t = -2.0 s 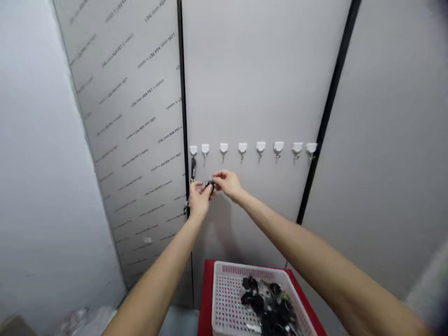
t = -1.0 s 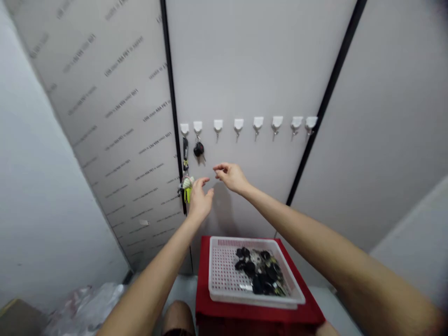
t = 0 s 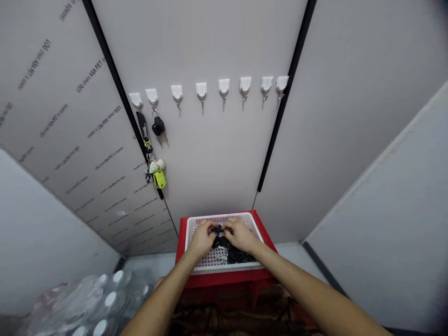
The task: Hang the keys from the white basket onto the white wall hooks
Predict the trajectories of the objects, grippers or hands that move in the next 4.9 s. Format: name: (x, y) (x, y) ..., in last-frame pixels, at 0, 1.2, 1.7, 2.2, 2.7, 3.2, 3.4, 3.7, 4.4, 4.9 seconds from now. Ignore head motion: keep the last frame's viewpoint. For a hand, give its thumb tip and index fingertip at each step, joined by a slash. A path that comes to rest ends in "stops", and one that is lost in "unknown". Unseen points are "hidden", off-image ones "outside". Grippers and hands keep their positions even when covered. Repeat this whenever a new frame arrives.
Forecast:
black-headed key bunch: hidden (210, 224) (210, 224) (210, 224) (209, 221) (190, 178) (176, 139) (173, 115) (180, 124) (180, 124)
white plastic basket: (224, 243) (213, 225) stops
left hand: (212, 236)/(217, 229) (182, 219)/(184, 205) (193, 221)/(195, 208) (195, 230)/(196, 218) (201, 221)/(204, 223) (191, 180)/(189, 175) (176, 144)/(170, 136) (171, 122)/(170, 112) (200, 221)/(204, 214) (202, 226)/(206, 220)
right hand: (226, 232)/(221, 232) (242, 210)/(237, 205) (240, 208)/(235, 202) (250, 210)/(253, 210) (217, 216)/(212, 212) (192, 172)/(193, 176) (179, 127)/(179, 130) (176, 103)/(174, 106) (217, 218)/(211, 213) (213, 225)/(211, 222)

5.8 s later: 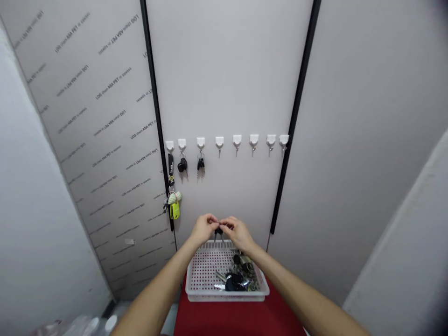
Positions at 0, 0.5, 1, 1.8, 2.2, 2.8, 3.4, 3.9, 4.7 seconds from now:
small black-headed key pair: (218, 231) (218, 170) (219, 161) stops
black keys with metal clip: (233, 282) (233, 282) (233, 282) (233, 278) (226, 268) (220, 264) (221, 252) (235, 189) (236, 172)
left hand: (217, 225)/(218, 224) (219, 182)/(216, 176) (219, 179)/(216, 168) (230, 289)/(231, 275) (220, 264)/(220, 265) (215, 257)/(214, 255) (211, 249)/(209, 248) (235, 184)/(239, 187) (230, 235)/(230, 227)
right hand: (222, 226)/(218, 227) (222, 164)/(222, 166) (223, 156)/(221, 156) (239, 273)/(233, 272) (235, 279)/(228, 261) (228, 278)/(226, 267) (230, 245)/(231, 251) (238, 169)/(239, 172) (240, 219)/(236, 216)

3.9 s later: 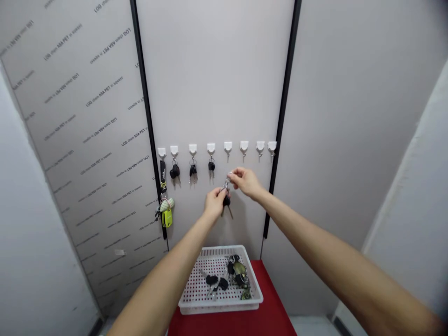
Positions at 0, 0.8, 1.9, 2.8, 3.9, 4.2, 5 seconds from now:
black keys with metal clip: (226, 195) (227, 177) stops
wide bunch of black-headed keys: (216, 282) (216, 282) (218, 275) (231, 229) (244, 165) stops
left hand: (226, 190)/(230, 193) (222, 242)/(223, 233) (215, 268)/(217, 269) (227, 237)/(227, 228) (225, 248)/(227, 236) (222, 277)/(225, 267) (228, 272)/(227, 255)
right hand: (228, 176)/(230, 179) (232, 225)/(228, 221) (221, 268)/(220, 274) (232, 221)/(231, 225) (244, 223)/(237, 220) (234, 268)/(228, 262) (228, 258)/(226, 260)

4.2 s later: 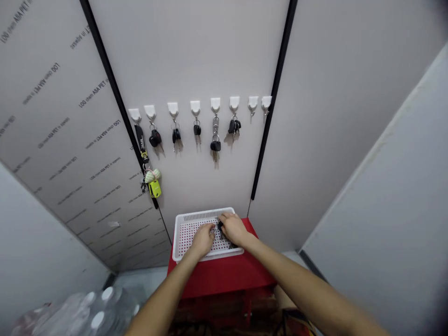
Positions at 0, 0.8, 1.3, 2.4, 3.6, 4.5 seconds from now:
black and silver key bunch: (220, 225) (219, 225) (226, 205) (248, 129) stops
key bunch with brass charm: (231, 235) (231, 235) (231, 235) (231, 235) (230, 223) (261, 171)
left hand: (213, 235)/(216, 227) (218, 230)/(217, 216) (229, 208)/(229, 206) (242, 149)/(236, 136) (228, 226)/(231, 214) (260, 152)/(262, 154)
right hand: (224, 226)/(218, 222) (218, 219)/(216, 221) (229, 195)/(229, 196) (258, 117)/(254, 116) (231, 214)/(230, 218) (265, 153)/(265, 157)

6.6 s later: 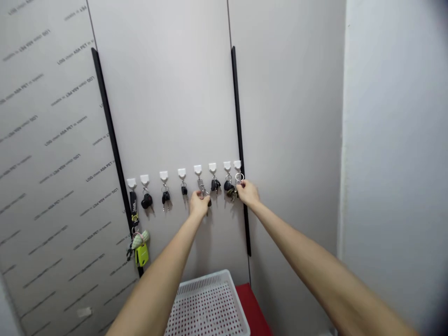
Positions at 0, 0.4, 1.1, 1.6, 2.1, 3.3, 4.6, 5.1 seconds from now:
lanyard keychain with neon yellow tag: (138, 234) (138, 234) (138, 234) (138, 234) (138, 234) (138, 234) (102, 223) (165, 278)
small black-headed key pair: (184, 190) (184, 190) (184, 190) (184, 190) (184, 190) (169, 194) hidden hidden
black keys with metal clip: (204, 193) (202, 177) (218, 182) (214, 174) (198, 256) hidden hidden hidden
wide bunch of black-headed keys: (215, 186) (215, 186) (215, 186) (211, 178) (193, 262) hidden hidden hidden
black and silver key bunch: (227, 186) (227, 186) (230, 166) (227, 188) (209, 236) hidden hidden hidden
key bunch with brass charm: (236, 188) (237, 184) (236, 192) (231, 212) (214, 261) (219, 295) stops
left hand: (208, 197)/(203, 194) (200, 172)/(203, 168) (218, 182)/(219, 183) (210, 170)/(211, 173) (195, 249)/(200, 249) (149, 197)/(147, 195) (124, 179)/(129, 185) (181, 249)/(180, 238)
right hand: (237, 185)/(238, 185) (233, 172)/(234, 172) (228, 165)/(231, 169) (224, 187)/(228, 190) (207, 239)/(210, 241) (166, 195)/(167, 195) (127, 167)/(130, 169) (181, 240)/(183, 238)

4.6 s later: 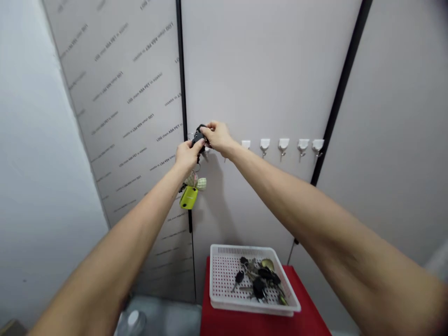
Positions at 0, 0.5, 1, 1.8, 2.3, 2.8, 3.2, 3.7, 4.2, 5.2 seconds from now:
lanyard keychain with neon yellow tag: (193, 177) (243, 240) (244, 251) (240, 280) (240, 280) (240, 280) (234, 276) (242, 254) (205, 203) (194, 194)
left hand: (202, 140)/(202, 148) (248, 219)/(243, 208) (236, 225)/(233, 218) (237, 183)/(245, 206) (243, 184)/(251, 211) (227, 252)/(224, 258) (227, 274)/(225, 273) (239, 242)/(236, 239) (209, 193)/(210, 198) (194, 194)/(195, 191)
right hand: (203, 128)/(204, 131) (247, 211)/(245, 209) (264, 271)/(260, 261) (277, 180)/(276, 204) (271, 181)/(273, 208) (235, 254)/(243, 264) (236, 278)/(236, 284) (232, 223)/(236, 232) (202, 164)/(201, 169) (205, 199)/(202, 200)

